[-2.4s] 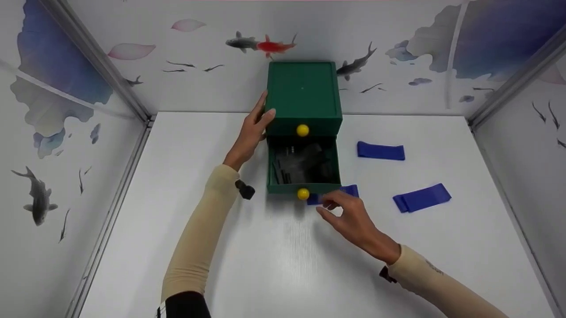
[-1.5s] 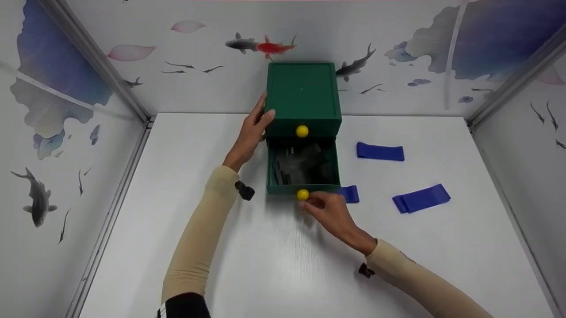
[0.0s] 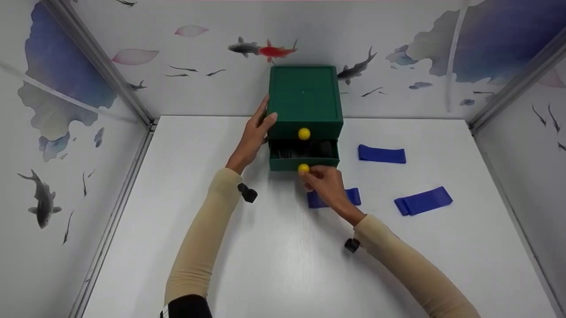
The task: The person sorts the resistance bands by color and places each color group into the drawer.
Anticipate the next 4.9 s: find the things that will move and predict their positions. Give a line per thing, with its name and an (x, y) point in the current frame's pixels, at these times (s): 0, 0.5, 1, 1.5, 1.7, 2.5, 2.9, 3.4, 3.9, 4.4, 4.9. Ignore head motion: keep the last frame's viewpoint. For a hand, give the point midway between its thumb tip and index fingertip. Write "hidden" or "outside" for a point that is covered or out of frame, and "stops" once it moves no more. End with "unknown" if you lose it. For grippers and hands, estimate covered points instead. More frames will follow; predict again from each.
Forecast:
green drawer with yellow knob: (304, 159) (302, 154) (303, 148) stops
green drawer with yellow knob: hidden hidden (299, 160) (299, 160) (299, 160) (301, 159) (301, 161) (300, 167) (301, 171) stops
right hand: (305, 174) (304, 161) (305, 155) (304, 159) (306, 165) (303, 166) (303, 169) (302, 179) (303, 186) (322, 189) (348, 188)

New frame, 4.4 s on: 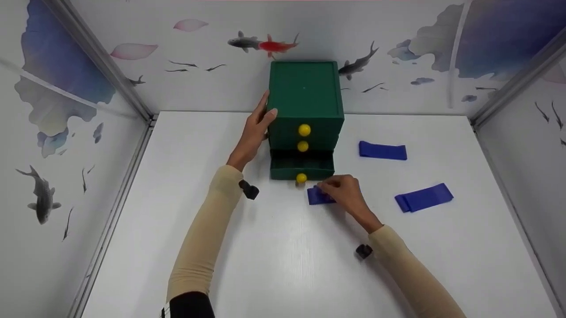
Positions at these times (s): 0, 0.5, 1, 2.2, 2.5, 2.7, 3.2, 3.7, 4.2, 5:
blue resistance band: (324, 196) (324, 196) (331, 194) (325, 188) (312, 176) (296, 171) (288, 163) (303, 162) (306, 162) (305, 167)
right hand: (322, 186) (348, 184) (350, 186) (339, 182) (317, 172) (303, 167) (304, 157) (320, 157) (323, 161) (324, 168)

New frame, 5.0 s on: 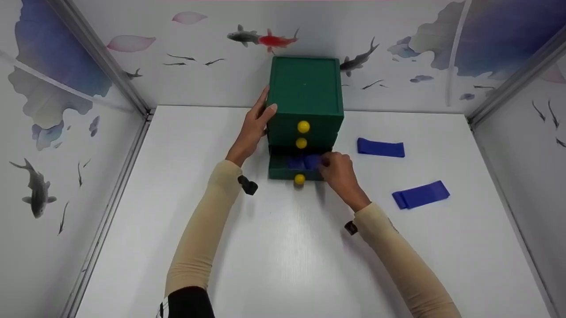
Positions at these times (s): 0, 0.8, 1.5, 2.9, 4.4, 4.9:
right hand: (322, 164) (324, 160) (329, 168) (405, 150) (401, 148) (399, 147)

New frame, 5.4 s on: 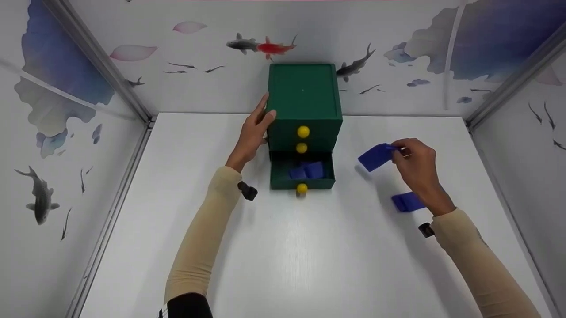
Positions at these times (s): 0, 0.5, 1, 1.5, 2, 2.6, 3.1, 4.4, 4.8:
blue resistance band: (377, 156) (358, 157) (335, 156) (312, 161) (289, 164) (298, 166) (301, 167) stops
right hand: (397, 149) (378, 149) (352, 146) (326, 152) (302, 158) (316, 160) (325, 159) (413, 164) (426, 174)

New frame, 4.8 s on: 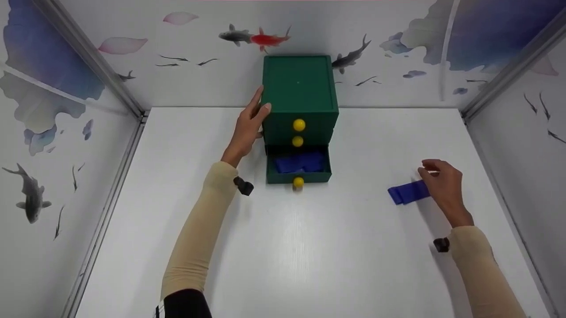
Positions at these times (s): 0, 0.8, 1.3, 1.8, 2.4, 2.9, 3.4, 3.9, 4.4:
blue resistance band: (414, 191) (414, 191) (416, 189) (415, 189) (414, 191) (412, 191) (411, 186) (407, 173) (389, 167)
right hand: (422, 166) (434, 179) (437, 182) (436, 182) (435, 183) (432, 184) (432, 178) (419, 167) (400, 159)

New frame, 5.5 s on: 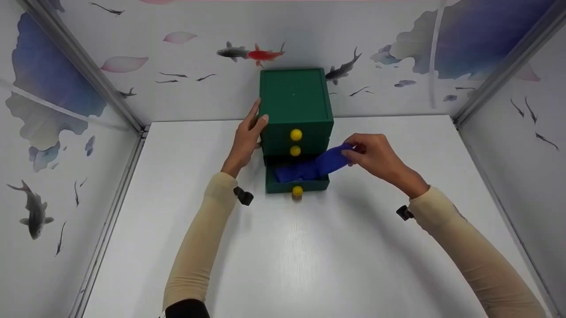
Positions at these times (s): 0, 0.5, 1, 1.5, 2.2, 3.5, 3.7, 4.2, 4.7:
blue resistance band: (333, 159) (308, 159) (284, 171) (288, 170) (295, 169) stops
right hand: (345, 153) (315, 155) (290, 166) (302, 164) (312, 163) (321, 178) (317, 186) (308, 198) (299, 199)

